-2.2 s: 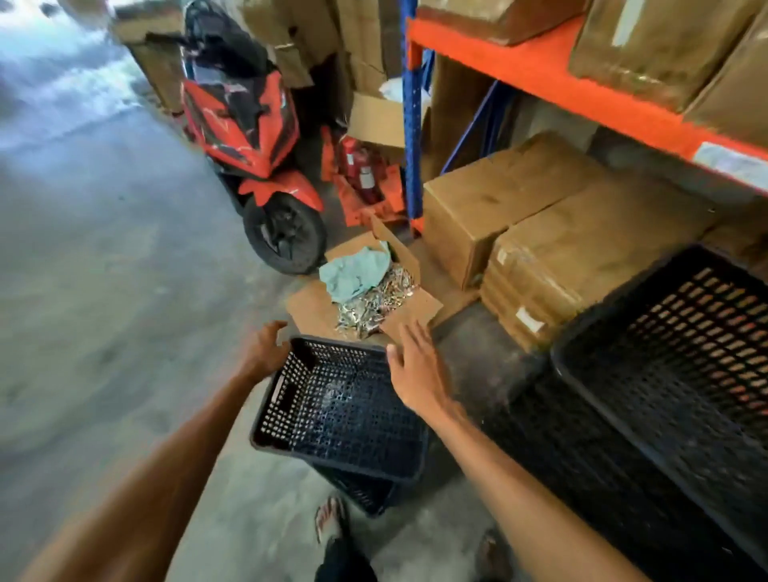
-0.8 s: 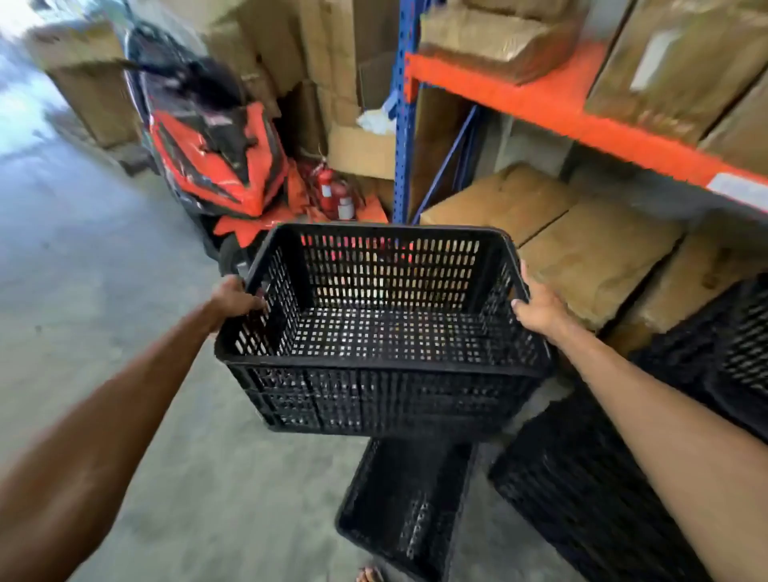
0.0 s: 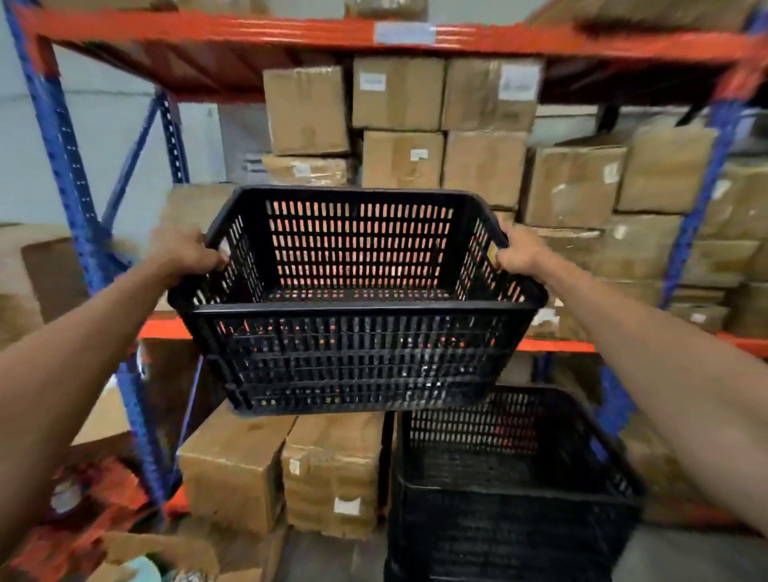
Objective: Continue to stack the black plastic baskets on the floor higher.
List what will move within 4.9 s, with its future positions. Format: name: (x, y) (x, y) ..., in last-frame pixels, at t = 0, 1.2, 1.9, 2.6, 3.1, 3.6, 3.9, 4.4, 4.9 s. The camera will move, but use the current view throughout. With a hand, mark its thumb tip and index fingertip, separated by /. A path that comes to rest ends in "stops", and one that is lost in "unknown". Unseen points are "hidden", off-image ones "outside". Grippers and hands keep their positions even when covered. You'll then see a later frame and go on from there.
black plastic basket: (358, 300) (538, 390) (532, 391) (526, 389) (524, 390) (524, 393) (527, 389) (483, 374) (483, 374)
left hand: (225, 262)/(208, 266) (420, 335)/(412, 335) (415, 342)/(411, 335) (427, 335)/(407, 302) (420, 339)/(410, 301) (421, 338)/(410, 301) (417, 324)/(403, 305) (195, 396)/(179, 378) outside
right hand: (496, 253)/(490, 235) (652, 355)/(640, 343) (635, 355)/(627, 327) (623, 345)/(626, 324) (610, 358)/(613, 317) (609, 360)/(615, 317) (589, 335)/(599, 318) (293, 323)/(287, 318) outside

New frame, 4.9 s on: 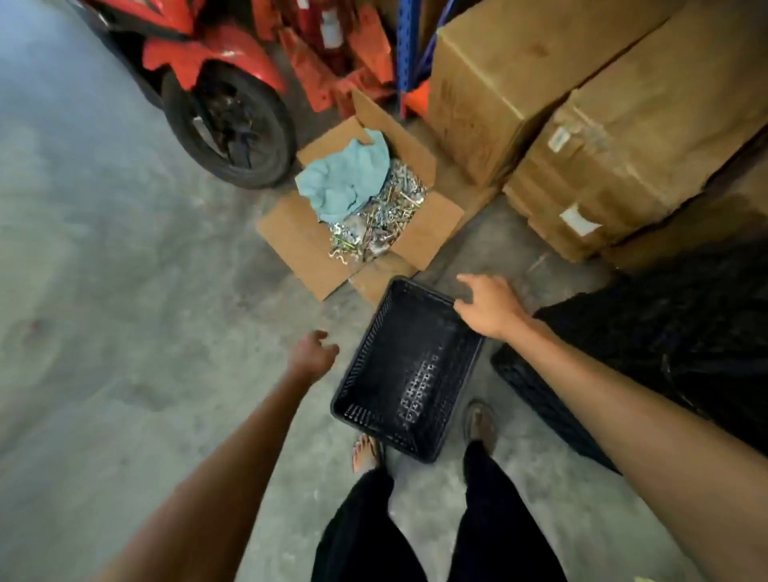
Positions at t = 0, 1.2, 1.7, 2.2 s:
black plastic basket: (408, 367) (393, 348) (265, 109) hidden
left hand: (334, 354)/(325, 344) (324, 415)/(323, 424) outside unknown
right hand: (456, 301)/(460, 278) (444, 288)/(457, 287) outside unknown

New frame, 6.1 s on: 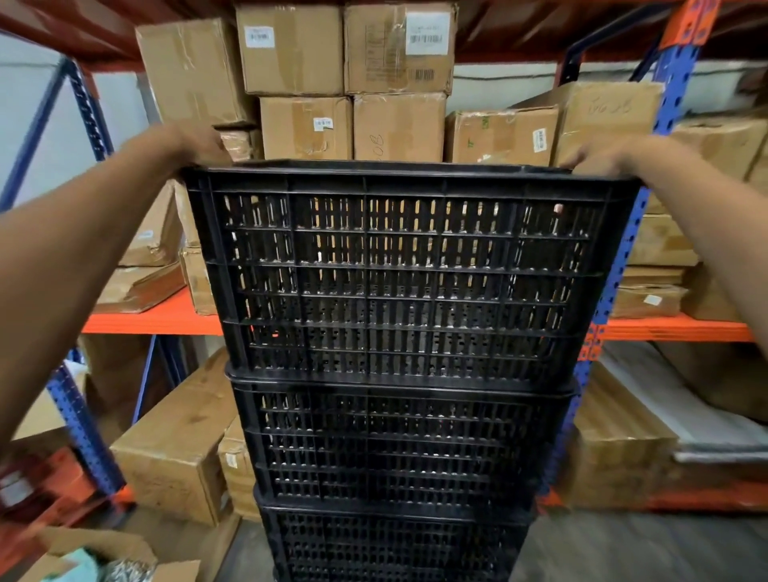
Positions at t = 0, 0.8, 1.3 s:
black plastic basket: (406, 276) (411, 282) (412, 290)
left hand: (233, 182)/(224, 178) (263, 180)/(272, 169) (263, 181)/(277, 162)
right hand: (561, 191)/(561, 184) (543, 177)/(546, 171) (546, 190)/(551, 168)

